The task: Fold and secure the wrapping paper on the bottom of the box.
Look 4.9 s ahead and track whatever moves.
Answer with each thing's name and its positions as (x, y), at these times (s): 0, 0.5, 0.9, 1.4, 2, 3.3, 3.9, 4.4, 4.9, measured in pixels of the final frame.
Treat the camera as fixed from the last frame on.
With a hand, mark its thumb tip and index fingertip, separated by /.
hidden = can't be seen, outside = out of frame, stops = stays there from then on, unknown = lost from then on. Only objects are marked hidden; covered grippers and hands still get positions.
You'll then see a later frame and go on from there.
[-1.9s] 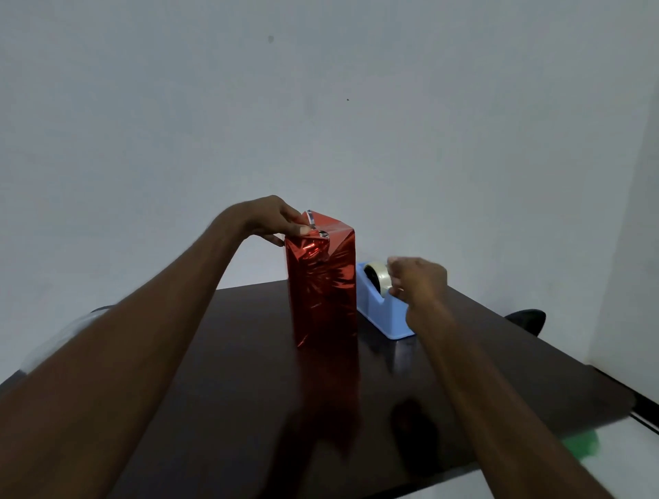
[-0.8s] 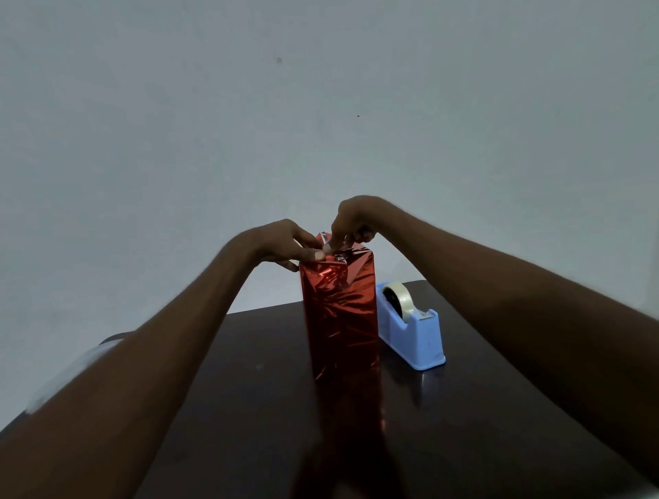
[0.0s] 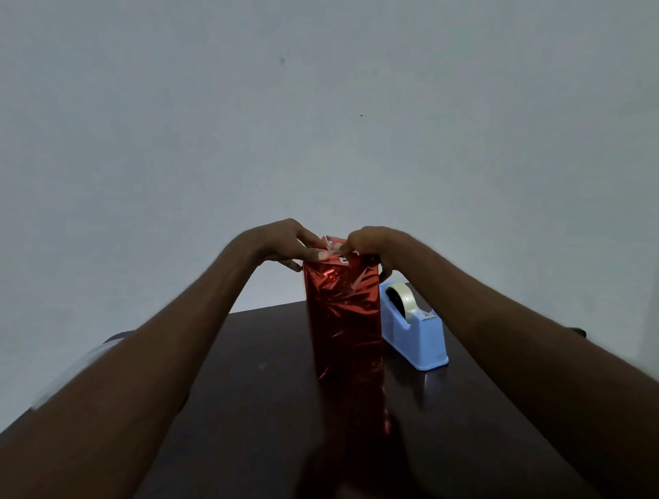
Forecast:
left hand: (327, 255)/(330, 249) (329, 249)/(328, 245) (368, 270)/(356, 248) (333, 225)/(334, 221) (353, 238)/(352, 228) (334, 222)/(331, 211) (319, 227)/(322, 225) (327, 222)/(326, 226) (320, 222)/(319, 227)
right hand: (342, 255)/(348, 262) (390, 255)/(359, 247) (359, 246)/(367, 259) (361, 245)/(364, 258) (363, 245)/(365, 257) (340, 228)/(348, 228) (333, 214)/(340, 227) (332, 203)/(340, 215) (361, 237)/(366, 239)

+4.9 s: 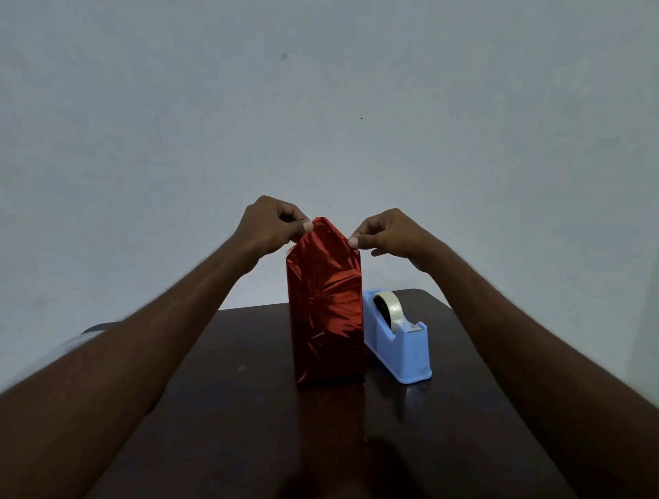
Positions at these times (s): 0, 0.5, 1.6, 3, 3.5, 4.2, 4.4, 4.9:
left hand: (309, 226)/(308, 231) (309, 226)/(307, 229) (304, 237)/(303, 240) (306, 251)/(299, 232) (304, 253)/(295, 236) (311, 244)/(301, 244) (309, 252)/(301, 243) (308, 252)/(301, 244)
right hand: (350, 243)/(356, 246) (341, 242)/(351, 248) (336, 245)/(343, 251) (350, 255)/(327, 256) (337, 252)/(330, 253) (339, 251)/(323, 251) (339, 250)/(323, 250) (342, 253)/(328, 249)

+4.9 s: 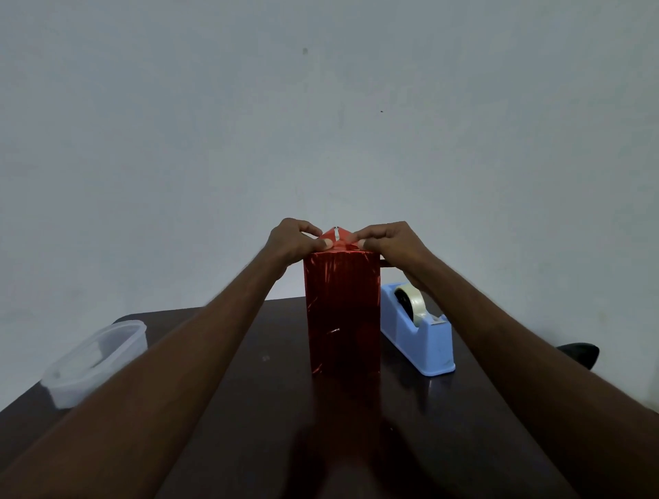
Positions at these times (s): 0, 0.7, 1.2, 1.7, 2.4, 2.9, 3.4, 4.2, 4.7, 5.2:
strip of clear tape: hidden hidden hidden hidden (436, 319) (440, 325) (439, 327) (378, 229) (363, 241) (362, 240)
left hand: (330, 244)/(322, 237) (349, 268)/(345, 243) (354, 272)/(347, 239) (358, 271)/(349, 237) (355, 272)/(349, 241) (355, 273)/(349, 240) (355, 273)/(349, 239) (357, 277)/(348, 247) (354, 278)/(349, 244) (351, 276)/(348, 248)
right hand: (364, 245)/(350, 241) (365, 246)/(348, 245) (438, 303)/(442, 302) (418, 305)/(431, 305) (442, 331)/(448, 331) (437, 334)/(441, 341) (431, 335)/(445, 344) (381, 226)/(384, 230) (362, 238)/(366, 239) (371, 235)/(377, 235)

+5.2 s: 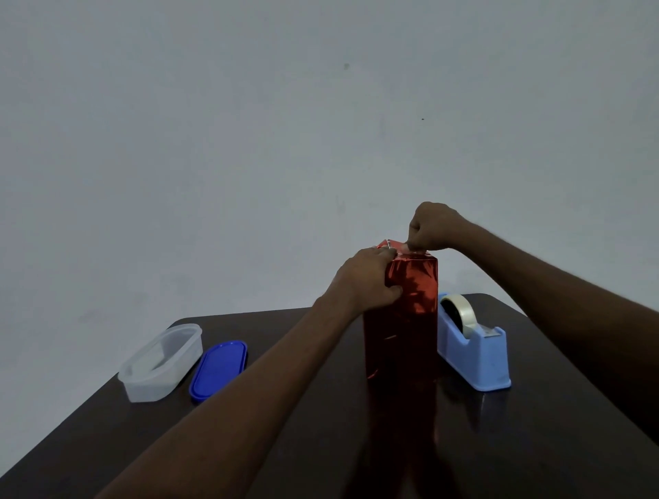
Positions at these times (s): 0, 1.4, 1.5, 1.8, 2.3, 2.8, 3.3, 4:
left hand: (399, 287)/(395, 258) (400, 287)/(398, 253) (400, 288)/(399, 254) (398, 287)/(395, 259) (400, 287)/(397, 255) (398, 286)/(393, 257) (401, 289)/(392, 258) (420, 280)/(406, 234)
right hand: (418, 245)/(425, 245) (414, 245)/(424, 244) (415, 244)/(426, 244) (417, 248)/(428, 252) (416, 252)/(416, 263) (410, 247)/(409, 263) (420, 237)/(416, 264) (477, 293)/(479, 304)

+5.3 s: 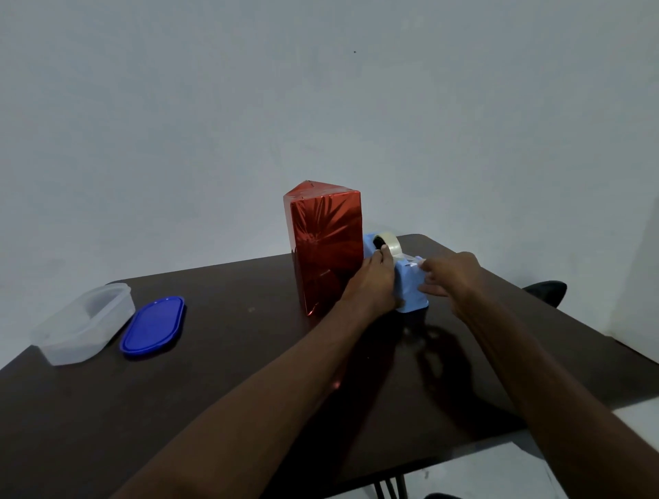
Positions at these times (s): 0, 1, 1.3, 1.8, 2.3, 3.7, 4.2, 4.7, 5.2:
box wrapped in red foil paper: (325, 250) (325, 250) (325, 250) (325, 250) (325, 250) (326, 248) (327, 252) (326, 249) (308, 247)
strip of clear tape: (414, 261) (418, 281) (414, 261) (361, 199) (321, 160) (324, 192) (322, 194) (321, 190) hidden
left hand: (401, 303)/(380, 243) (402, 299)/(398, 246) (382, 271)/(395, 236) (354, 197)/(352, 179) (310, 165)/(301, 150) (306, 190)/(294, 186) (301, 197)/(293, 197) (309, 190)/(295, 185) (283, 191)/(282, 188)
right hand: (419, 267)/(425, 272) (413, 291)/(422, 295) (420, 265)/(420, 270) (370, 211)/(366, 210) (334, 152)/(335, 153) (346, 179)/(338, 182) (346, 183)/(339, 183) (346, 183)/(339, 186) (329, 180)/(320, 177)

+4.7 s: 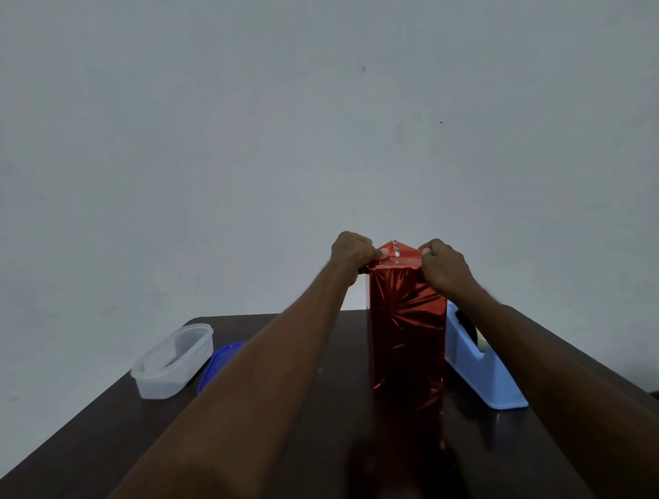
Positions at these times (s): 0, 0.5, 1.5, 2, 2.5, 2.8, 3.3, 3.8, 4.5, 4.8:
box wrapped in red foil paper: (408, 323) (392, 322) (382, 329) (381, 328) (384, 327) (387, 329) (389, 328) (388, 329) (393, 331) (404, 331)
left hand: (391, 256)/(378, 250) (367, 257)/(365, 254) (384, 238)/(382, 237) (385, 244)/(385, 242) (388, 251)/(385, 252) (389, 255)/(386, 257) (392, 262)/(391, 256) (376, 241)/(388, 248) (394, 280)/(384, 255) (403, 279)/(392, 253)
right hand: (431, 252)/(423, 253) (416, 251)/(406, 247) (400, 266)/(408, 280) (403, 261)/(413, 279) (411, 264)/(402, 260) (413, 262)/(406, 261) (416, 264)/(400, 265) (417, 265)/(398, 265) (470, 301)/(478, 307) (507, 326)/(513, 325)

